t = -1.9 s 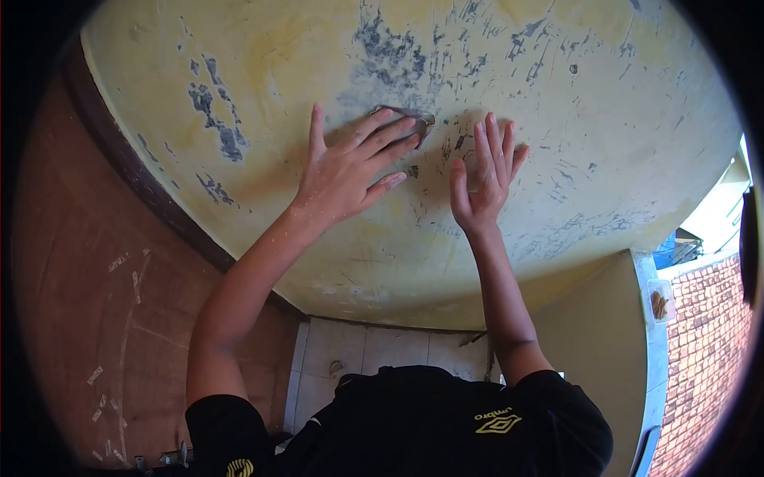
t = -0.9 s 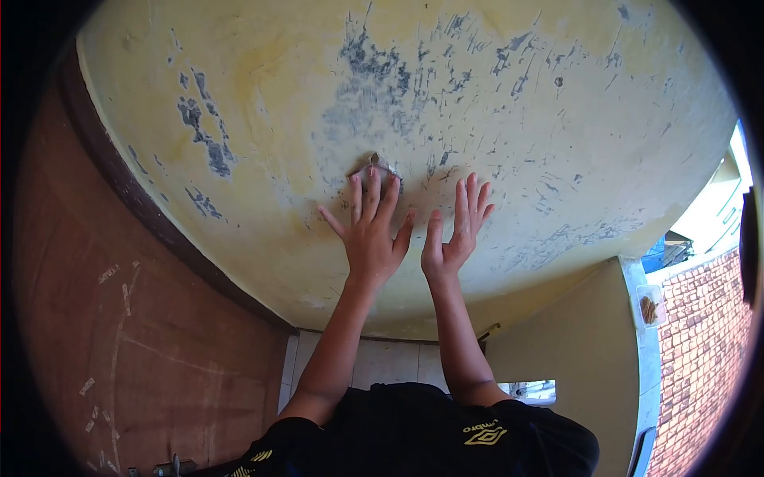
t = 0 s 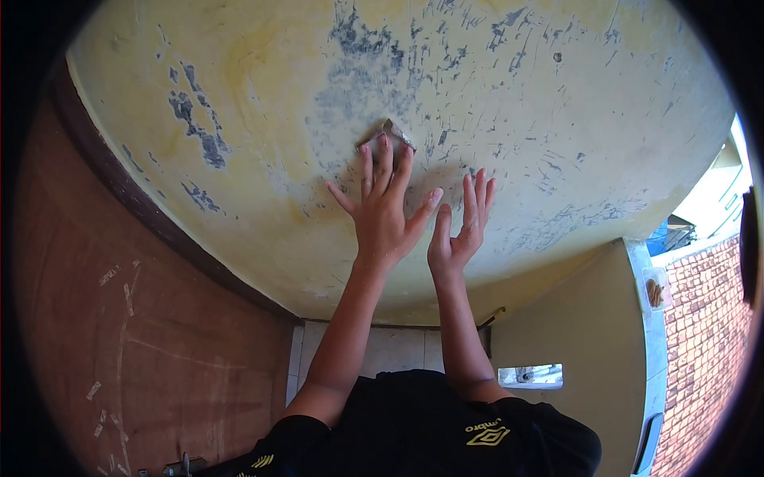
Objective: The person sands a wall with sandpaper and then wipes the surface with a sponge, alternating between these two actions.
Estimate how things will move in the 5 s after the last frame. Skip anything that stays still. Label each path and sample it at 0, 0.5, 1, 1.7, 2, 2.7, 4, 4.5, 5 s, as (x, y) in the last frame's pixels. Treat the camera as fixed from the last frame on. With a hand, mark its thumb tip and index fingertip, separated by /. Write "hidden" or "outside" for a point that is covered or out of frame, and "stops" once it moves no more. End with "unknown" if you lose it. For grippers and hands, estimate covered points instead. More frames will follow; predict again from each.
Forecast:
folded gray sandpaper: (387, 140) (375, 63) (366, 20) (359, 109) (369, 124) (359, 57) hidden (376, 149) (382, 156)
left hand: (436, 193)/(404, 146) (436, 126)/(395, 76) (430, 90)/(392, 39) (417, 163)/(379, 116) (421, 178)/(386, 130) (429, 121)/(382, 67) unknown

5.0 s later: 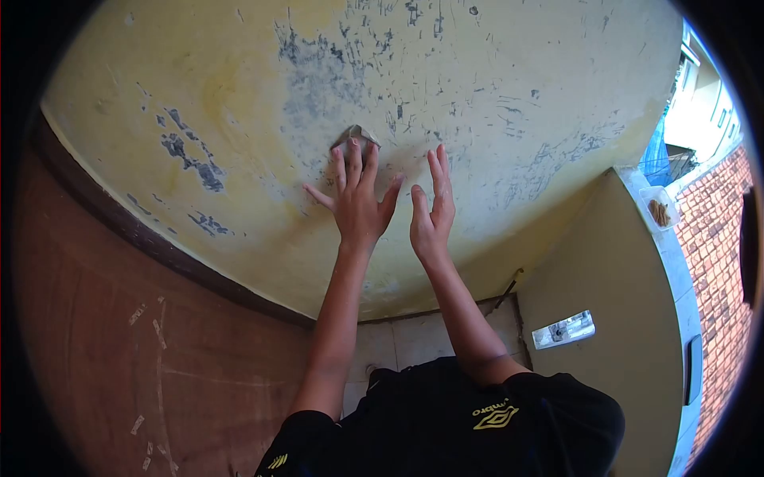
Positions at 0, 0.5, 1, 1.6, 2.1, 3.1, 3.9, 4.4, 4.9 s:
folded gray sandpaper: (355, 143) (351, 148) (354, 143) (290, 103) (335, 189) (570, 279) (580, 269) (577, 276) (553, 236)
orange-brown sponge: (659, 212) (659, 212) (659, 212) (659, 212) (659, 212) (651, 208) (663, 189) (667, 182) (599, 193)
left hand: (400, 178)/(370, 146) (397, 181)/(366, 151) (403, 176)/(368, 145) (348, 136)/(314, 107) (369, 241)/(332, 189) (544, 267)/(567, 271) (557, 255)/(577, 266) (553, 262)/(573, 271) (539, 232)/(549, 232)
right hand: (417, 190)/(433, 152) (420, 207)/(432, 170) (420, 210)/(433, 174) (411, 213)/(425, 177) (475, 343)/(493, 322) (648, 217)/(650, 212) (657, 189)/(659, 194) (659, 181)/(660, 190) (593, 194)/(597, 184)

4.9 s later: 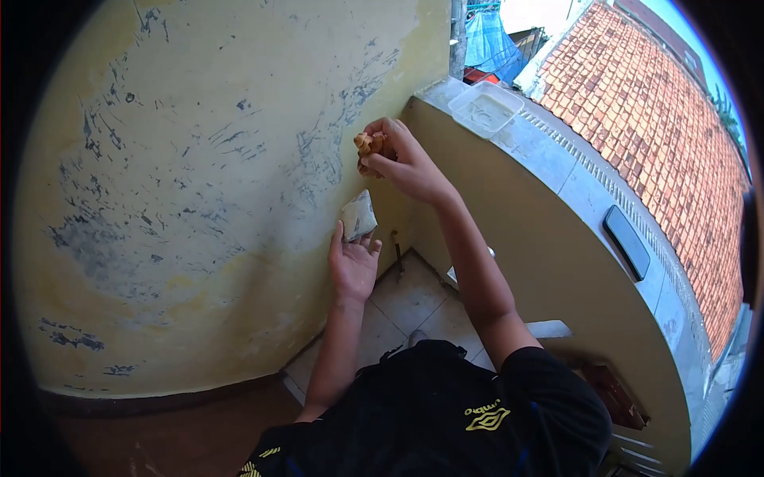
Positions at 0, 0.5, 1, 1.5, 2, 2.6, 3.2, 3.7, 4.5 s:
folded gray sandpaper: (358, 216) (265, 255) (244, 288) (234, 320) (215, 335) (227, 340) (207, 341) (140, 357) (152, 371)
orange-brown sponge: (372, 149) (262, 255) (226, 293) (204, 336) (198, 359) (196, 352) (154, 351) (104, 321) (90, 311)
left hand: (337, 224)/(353, 214) (252, 269)/(270, 244) (220, 305)/(240, 279) (204, 338)/(233, 307) (189, 359)/(214, 324) (196, 359)/(222, 329) (181, 365)/(202, 333) (141, 403)/(138, 354) (152, 410)/(150, 369)
right hand: (362, 157)/(367, 140) (264, 252)/(269, 238) (243, 276)/(251, 266) (224, 318)/(232, 306) (219, 339)/(226, 330) (214, 323)/(225, 316) (177, 309)/(184, 303) (112, 303)/(112, 303) (109, 279)/(104, 272)

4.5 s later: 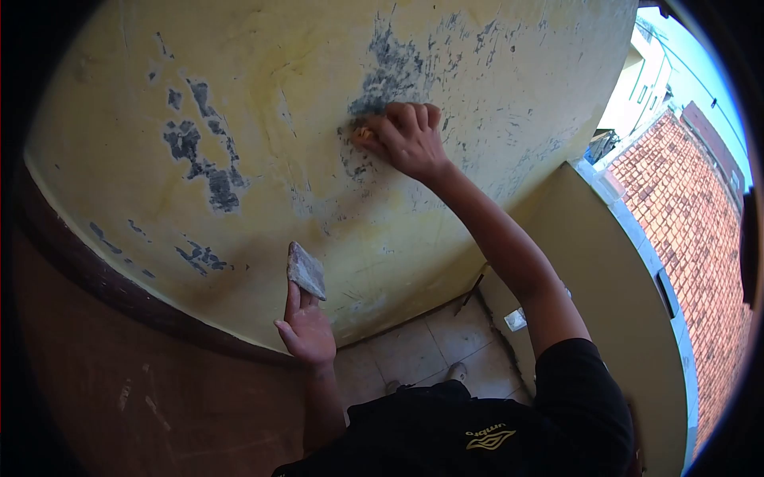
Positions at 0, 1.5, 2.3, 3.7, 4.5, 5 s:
folded gray sandpaper: (307, 271) (411, 277) (526, 265) (348, 186) (335, 188) (350, 149)
orange-brown sponge: (365, 134) (487, 338) (627, 187) (609, 189) stops
left hand: (268, 322)/(292, 270) (370, 286)/(401, 272) (503, 260)/(516, 261) (389, 232)/(357, 195) (372, 226)/(351, 189) (386, 197)/(366, 154)
right hand: (360, 136)/(374, 124) (496, 327)/(489, 331) (624, 182)/(629, 181) (420, 172)/(443, 132) (416, 229)/(436, 197) (392, 252)/(406, 220)

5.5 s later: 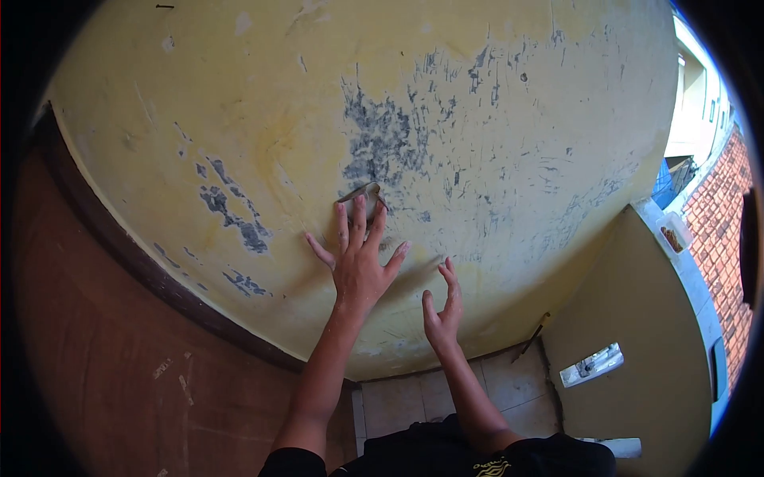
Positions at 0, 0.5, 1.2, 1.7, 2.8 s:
folded gray sandpaper: (362, 200) (369, 209) (383, 220) (378, 219) (368, 186)
left hand: (403, 244)/(380, 205) (426, 250)/(386, 215) (434, 239)/(389, 211) (427, 244)/(385, 218) (445, 219)/(387, 185)
right hand: (429, 293)/(439, 263) (463, 265)/(480, 231) (451, 190)/(466, 152) (451, 201)/(466, 156) (470, 184)/(454, 146)

